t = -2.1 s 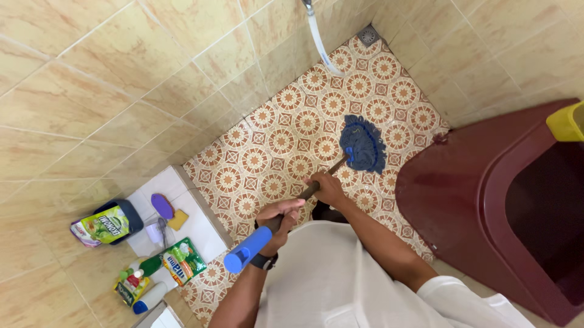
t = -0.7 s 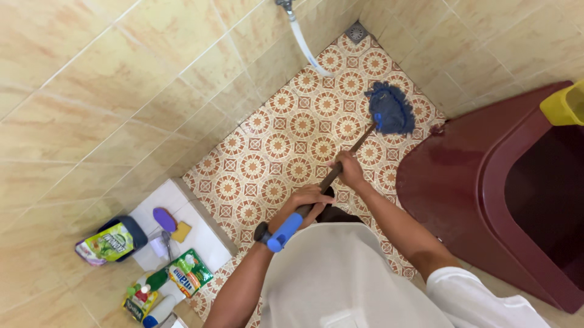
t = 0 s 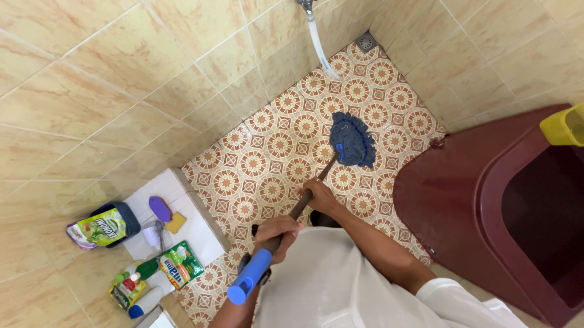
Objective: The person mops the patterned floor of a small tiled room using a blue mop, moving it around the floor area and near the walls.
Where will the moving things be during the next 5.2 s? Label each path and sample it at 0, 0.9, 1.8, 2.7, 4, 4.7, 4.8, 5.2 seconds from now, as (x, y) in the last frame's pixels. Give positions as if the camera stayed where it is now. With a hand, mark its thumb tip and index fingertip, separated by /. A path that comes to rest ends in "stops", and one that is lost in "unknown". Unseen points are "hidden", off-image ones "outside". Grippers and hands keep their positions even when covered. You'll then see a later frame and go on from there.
blue string mop with brown handle: (319, 179) (389, 141) (307, 175) (354, 123) (276, 176) (304, 132) (316, 126) (329, 126)
left hand: (295, 230)/(300, 227) (384, 164)/(389, 160) (278, 226)/(284, 222) (340, 153)/(342, 151) (253, 235)/(253, 232) (291, 173)/(291, 170) (309, 159)/(310, 158) (331, 153)/(334, 148)
right hand: (297, 191)/(310, 195) (380, 153)/(384, 135) (289, 188)/(293, 184) (345, 147)/(343, 128) (267, 191)/(278, 192) (311, 157)/(307, 141) (321, 155)/(324, 135) (338, 165)/(342, 150)

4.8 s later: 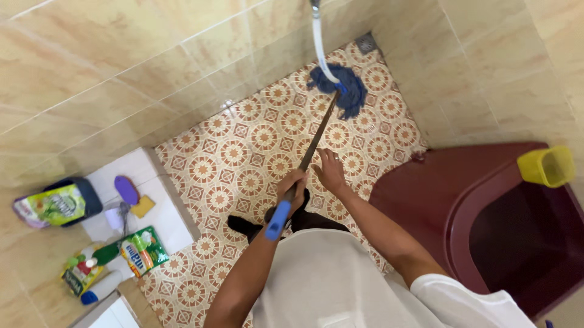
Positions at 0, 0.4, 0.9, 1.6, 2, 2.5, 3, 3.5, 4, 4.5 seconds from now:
blue string mop with brown handle: (315, 143) (330, 147) (278, 176) (276, 173) (292, 152) (280, 173) (212, 246) (203, 244) (230, 192) (240, 201)
left hand: (304, 176)/(305, 176) (329, 175)/(334, 171) (258, 243)/(262, 243) (258, 249)/(259, 244) (297, 190)/(296, 192) (276, 251)/(282, 242) outside outside (220, 257)/(219, 257) (236, 276)/(236, 273)
right hand: (313, 167)/(318, 148) (328, 178)/(334, 163) (278, 189)/(275, 168) (271, 185)/(274, 183) (302, 159)/(302, 133) (280, 174)/(282, 155) (223, 239)/(231, 237) (213, 247)/(223, 241) (246, 190)/(237, 180) (247, 207)/(241, 195)

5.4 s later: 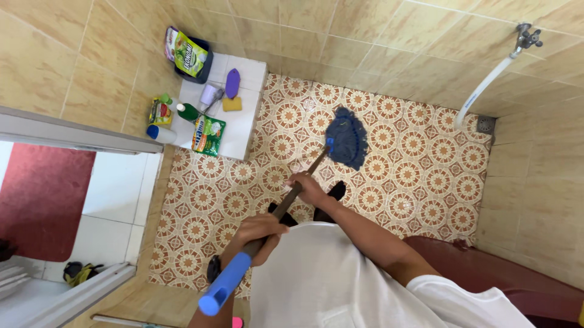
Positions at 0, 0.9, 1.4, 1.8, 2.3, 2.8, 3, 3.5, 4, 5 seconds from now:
blue string mop with brown handle: (307, 175) (326, 145) (357, 140) (338, 142) (276, 171) (267, 182) (280, 158) (325, 134) (342, 137) (381, 118)
left hand: (278, 231)/(286, 230) (294, 187)/(293, 178) (345, 183)/(351, 179) (320, 189)/(328, 187) (239, 235)/(245, 231) (232, 246)/(232, 243) (250, 199)/(249, 198) (302, 177)/(307, 175) (329, 166)/(341, 165) (376, 148)/(382, 146)
right hand: (290, 185)/(290, 181) (311, 166)/(308, 163) (348, 158)/(346, 145) (321, 154)/(324, 152) (263, 189)/(272, 189) (263, 195)/(273, 195) (279, 166)/(282, 165) (308, 150)/(316, 149) (313, 152)/(324, 157) (359, 130)/(366, 132)

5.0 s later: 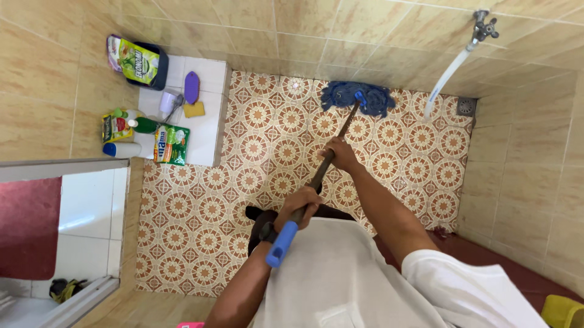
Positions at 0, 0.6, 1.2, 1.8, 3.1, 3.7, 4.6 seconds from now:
blue string mop with brown handle: (333, 150) (333, 161) (341, 180) (382, 159) (341, 174) (380, 165) (381, 164)
left hand: (317, 201)/(320, 201) (301, 212)/(308, 213) (316, 236)/(324, 240) (379, 229)/(387, 226) (305, 200)/(314, 202) (365, 214)/(371, 215) (359, 213)/(366, 214)
right hand: (320, 153)/(328, 154) (309, 161)/(320, 165) (316, 174)/(320, 177) (359, 155)/(365, 154) (318, 169)/(323, 176) (362, 157)/(366, 163) (365, 156)/(370, 159)

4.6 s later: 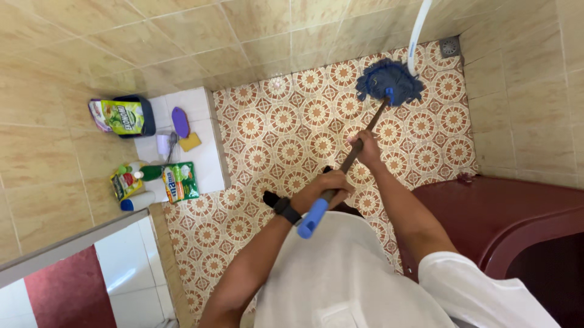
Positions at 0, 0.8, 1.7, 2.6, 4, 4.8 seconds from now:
blue string mop with brown handle: (360, 142) (362, 156) (451, 114) (392, 162) (435, 160) (404, 172)
left hand: (345, 197)/(352, 195) (350, 193)/(361, 191) (459, 168)/(471, 155) (384, 162)/(389, 151) (420, 191)/(431, 192) (380, 186)/(393, 187)
right hand: (348, 137)/(353, 140) (349, 150)/(354, 151) (423, 120)/(430, 121) (363, 151)/(369, 162) (399, 159)/(408, 163) (371, 164)/(379, 172)

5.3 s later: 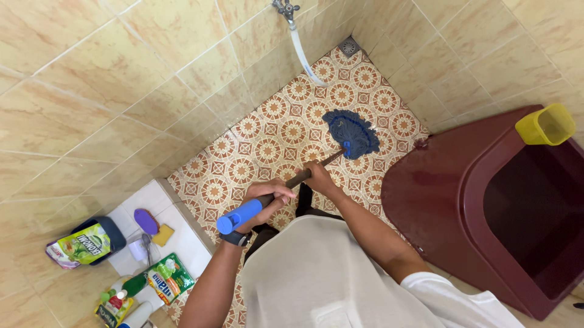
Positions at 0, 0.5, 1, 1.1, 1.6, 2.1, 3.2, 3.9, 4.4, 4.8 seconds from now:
blue string mop with brown handle: (314, 169) (348, 148) (381, 131) (380, 140) (346, 153) (342, 167) (375, 154) (294, 189) (312, 192) (351, 193)
left hand: (286, 199)/(292, 196) (341, 183)/(348, 180) (378, 167)/(385, 166) (372, 184)/(379, 181) (315, 180)/(324, 179) (320, 191)/(327, 189) (359, 183)/(369, 183) (250, 200)/(251, 177) (295, 216)/(301, 209) (356, 235)/(363, 228)
right hand: (296, 172)/(308, 176) (336, 155)/(334, 155) (362, 133)/(365, 129) (361, 141)/(365, 139) (325, 160)/(331, 160) (324, 171)/(327, 172) (357, 156)/(362, 159) (282, 194)/(284, 190) (298, 199)/(301, 192) (335, 190)/(337, 188)

